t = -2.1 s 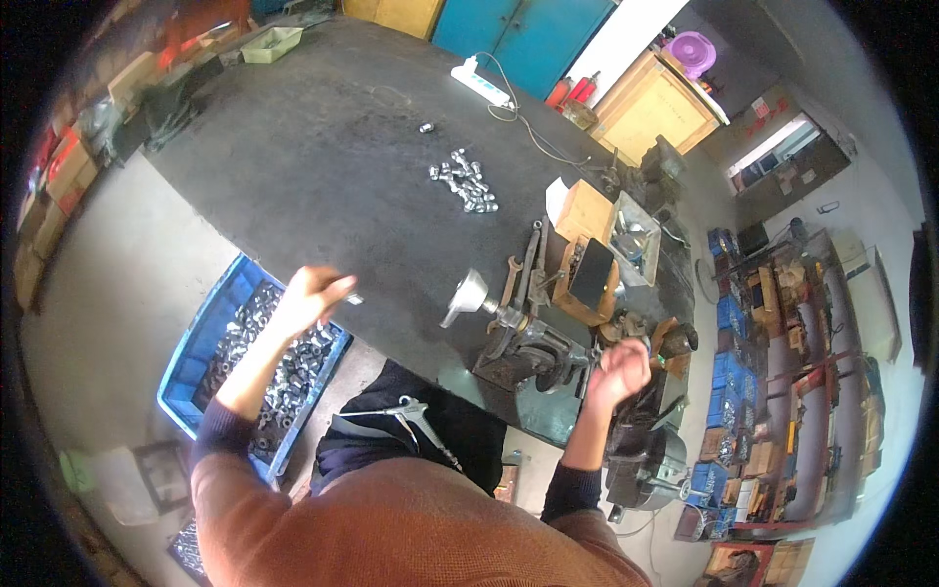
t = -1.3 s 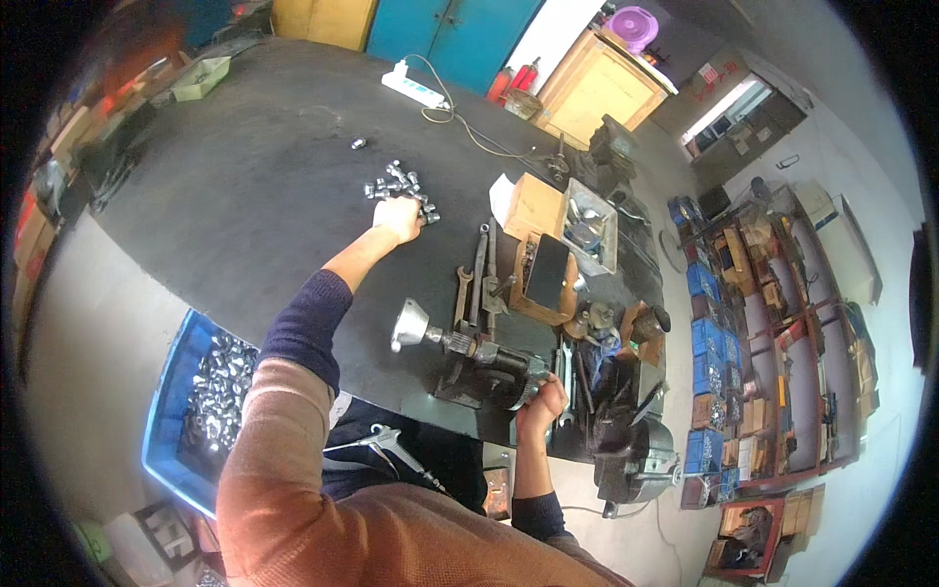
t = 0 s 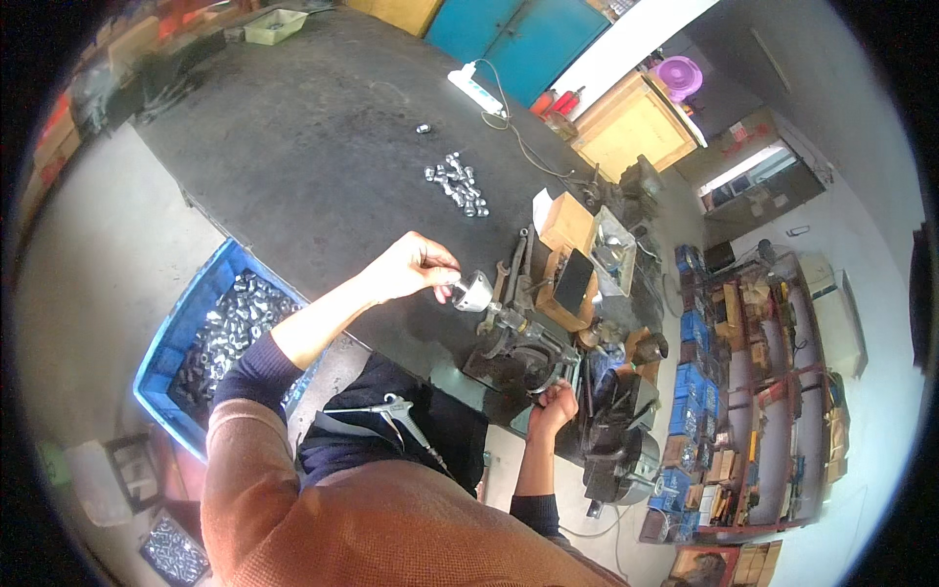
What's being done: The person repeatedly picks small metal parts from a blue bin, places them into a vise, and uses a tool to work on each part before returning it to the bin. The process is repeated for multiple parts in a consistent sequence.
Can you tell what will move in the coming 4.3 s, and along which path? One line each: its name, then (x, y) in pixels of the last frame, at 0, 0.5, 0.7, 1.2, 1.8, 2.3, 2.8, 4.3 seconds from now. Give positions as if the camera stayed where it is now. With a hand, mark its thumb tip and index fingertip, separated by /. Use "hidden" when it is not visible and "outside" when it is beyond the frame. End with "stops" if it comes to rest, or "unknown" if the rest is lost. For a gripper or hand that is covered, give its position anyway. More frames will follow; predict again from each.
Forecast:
metal hand crank: (552, 389) (554, 386) (556, 382) (594, 363) (568, 364) (564, 369) (573, 394) (554, 392)
left hand: (455, 275)/(460, 276) (460, 269)/(455, 286) (459, 273)/(460, 281) (453, 289)/(465, 278) (460, 286)/(467, 279) (464, 281)/(463, 284) (458, 265)/(449, 287) (427, 174)/(424, 169)
right hand: (563, 385)/(558, 381) (565, 380)/(559, 378) (566, 376)/(559, 375) (618, 353)/(613, 349) (570, 354)/(561, 349) (565, 354)/(558, 346) (594, 394)/(585, 395) (560, 376)/(553, 374)

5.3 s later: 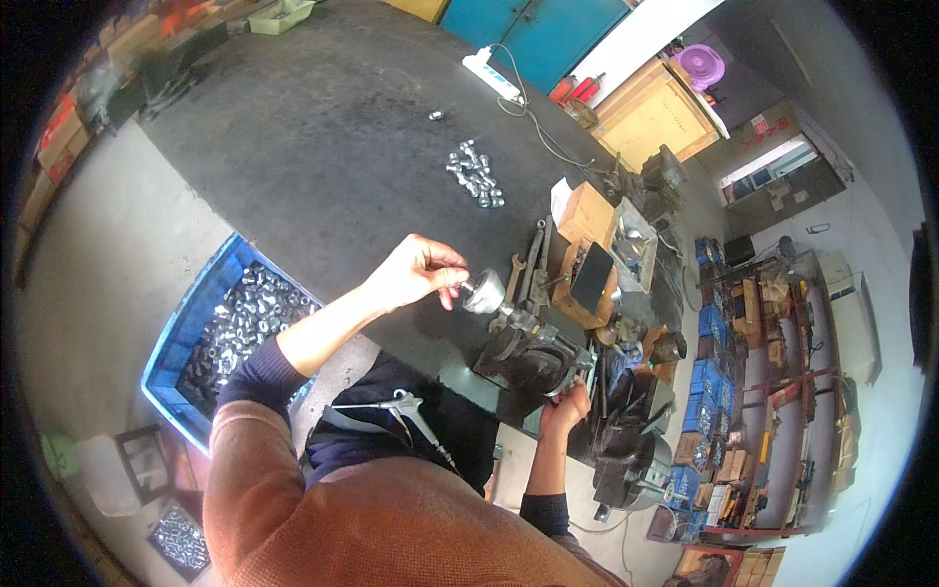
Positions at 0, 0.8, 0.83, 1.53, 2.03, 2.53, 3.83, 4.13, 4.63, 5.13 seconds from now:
metal hand crank: (569, 386) (587, 359) (583, 368) (604, 383) (611, 353) (572, 376) (561, 388) (567, 383) (574, 399) (570, 389)
small shiny metal fitting: (464, 285) (470, 289) (467, 289) (464, 284) (415, 287) hidden hidden hidden hidden hidden
small shiny metal fitting: hidden hidden hidden hidden hidden hidden (436, 180) (459, 273) stops
left hand: (464, 275)/(469, 278) (475, 286)/(483, 280) (474, 286)/(482, 280) (474, 274)/(460, 289) (418, 277)/(401, 289) (366, 237)/(373, 229) (434, 188)/(437, 180) (454, 275)/(465, 268) (467, 281)/(475, 278) (465, 277)/(470, 283)
right hand: (579, 381)/(571, 378) (597, 342)/(592, 340) (592, 349)/(587, 347) (629, 377)/(623, 373) (621, 343)/(613, 338) (577, 371)/(574, 368) (569, 380)/(564, 377) (575, 380)/(569, 378) (593, 399)/(583, 396) (588, 390)/(578, 389)

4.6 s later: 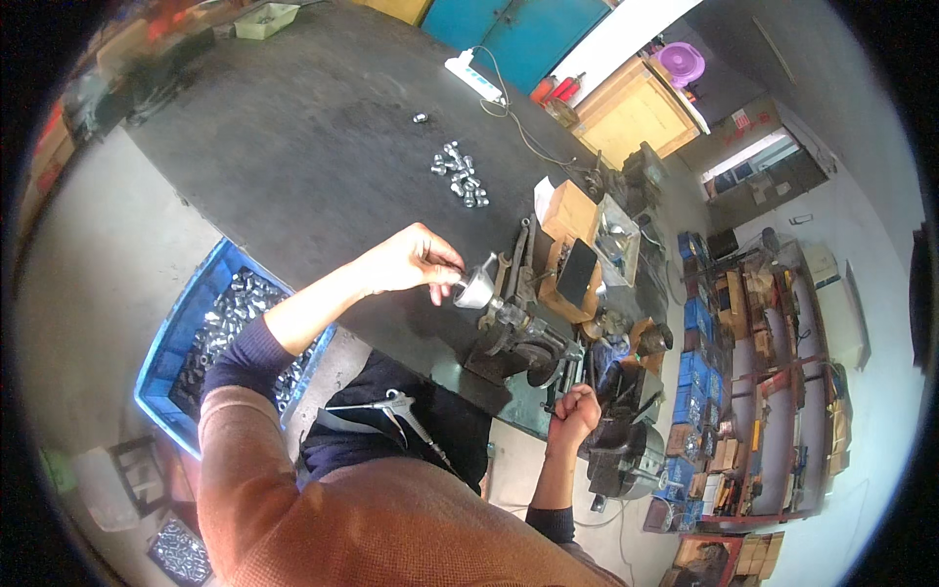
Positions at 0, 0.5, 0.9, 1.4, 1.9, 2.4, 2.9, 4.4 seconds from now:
metal hand crank: (565, 392) (560, 383) (578, 388) (569, 362) (570, 363) (563, 389) (591, 380) (552, 385)
left hand: (456, 279)/(464, 276) (455, 274)/(459, 281) (454, 288)/(466, 278) (457, 284)/(468, 272) (460, 276)/(464, 274) (453, 271)/(454, 275) (294, 312)/(291, 308) (418, 288)/(425, 283)
right hand: (583, 391)/(573, 389) (578, 384)/(568, 383) (605, 383)/(593, 386) (572, 350)/(567, 345) (571, 349)/(564, 348) (585, 387)/(574, 387) (614, 374)/(608, 370) (563, 380)/(556, 379)

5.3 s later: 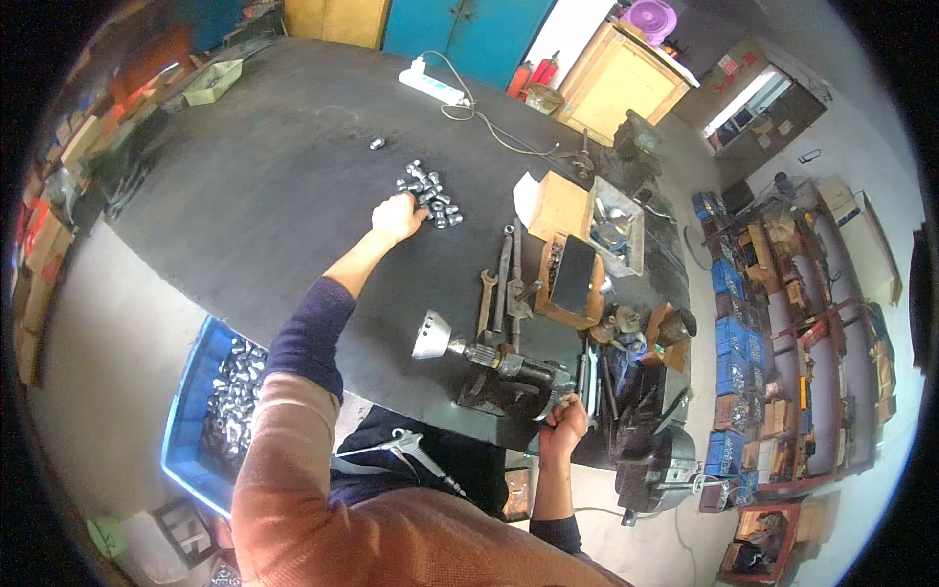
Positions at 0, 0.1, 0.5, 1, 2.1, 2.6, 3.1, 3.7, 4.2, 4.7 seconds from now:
metal hand crank: (560, 404) (562, 405) (562, 404) (568, 400) (576, 411) (586, 357) (583, 361) (566, 397) (593, 399) (569, 383)
small shiny metal fitting: hidden hidden (431, 215) (409, 320) (416, 322) (422, 322) (418, 327) (409, 325) hidden hidden
left hand: (420, 215)/(413, 206) (425, 214)/(417, 205) (431, 221)/(424, 212) (403, 321)/(414, 309) (415, 330)/(424, 318) (418, 333)/(427, 313) (420, 324)/(429, 315) (410, 317)/(416, 319) (271, 385)/(268, 387) (404, 260)/(401, 248)
right hand: (575, 398)/(566, 398) (572, 399)/(566, 398) (571, 397)/(565, 397) (577, 395)/(572, 394) (600, 406)/(591, 408) (596, 347)/(587, 342) (584, 350)/(576, 350) (584, 391)/(572, 394) (623, 396)/(612, 394) (573, 380)/(569, 378)

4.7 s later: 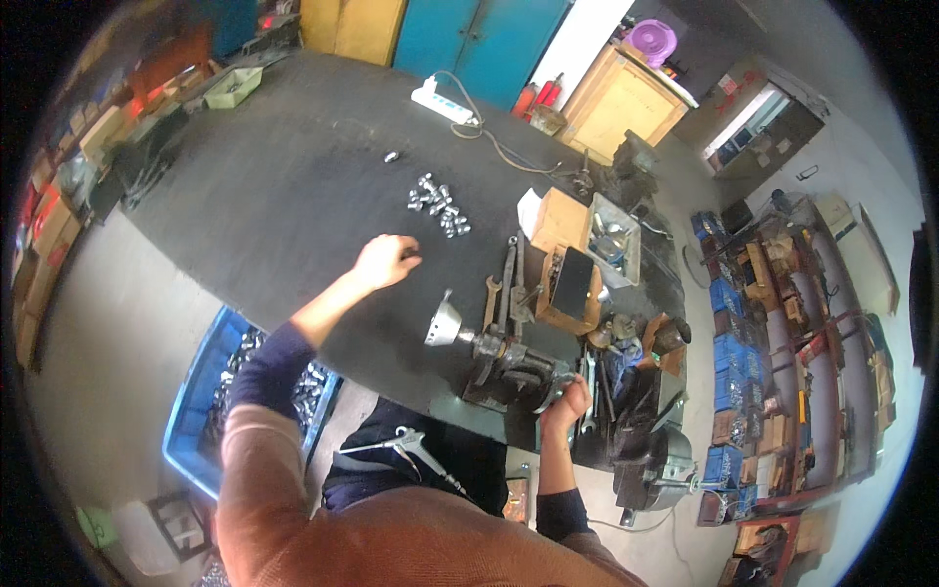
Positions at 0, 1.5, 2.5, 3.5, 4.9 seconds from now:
metal hand crank: (568, 384) (572, 407) (583, 357) (600, 375) (567, 391)
left hand: (416, 263)/(413, 253) (426, 311)/(435, 305) (431, 322)/(442, 308) (431, 304)/(434, 309) (402, 255)/(417, 245)
right hand: (572, 381)/(569, 380) (589, 407)/(582, 408) (594, 346)/(584, 345) (621, 371)/(612, 365) (571, 382)/(568, 380)

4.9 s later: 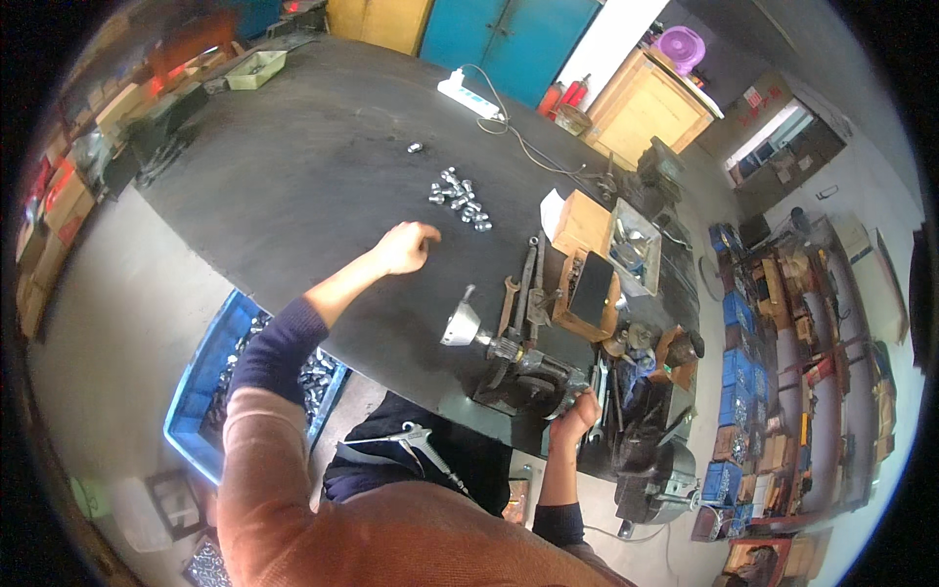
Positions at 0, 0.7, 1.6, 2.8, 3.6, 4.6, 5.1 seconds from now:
metal hand crank: (578, 398) (571, 402) (574, 412) (590, 373) (610, 388) (572, 419) (577, 400)
small shiny metal fitting: hidden (455, 243) (443, 313) (447, 315) (442, 315) hidden hidden
left hand: (420, 248)/(435, 239) (453, 241)/(449, 241) (444, 307)/(449, 310) (447, 321)/(458, 309) (446, 300)/(441, 320) (267, 370)/(258, 368) (387, 239)/(398, 228)
right hand: (582, 389)/(579, 387) (580, 395)/(576, 394) (587, 409)/(581, 405) (595, 361)/(587, 361) (637, 382)/(627, 378) (589, 414)/(582, 413) (582, 390)/(579, 387)

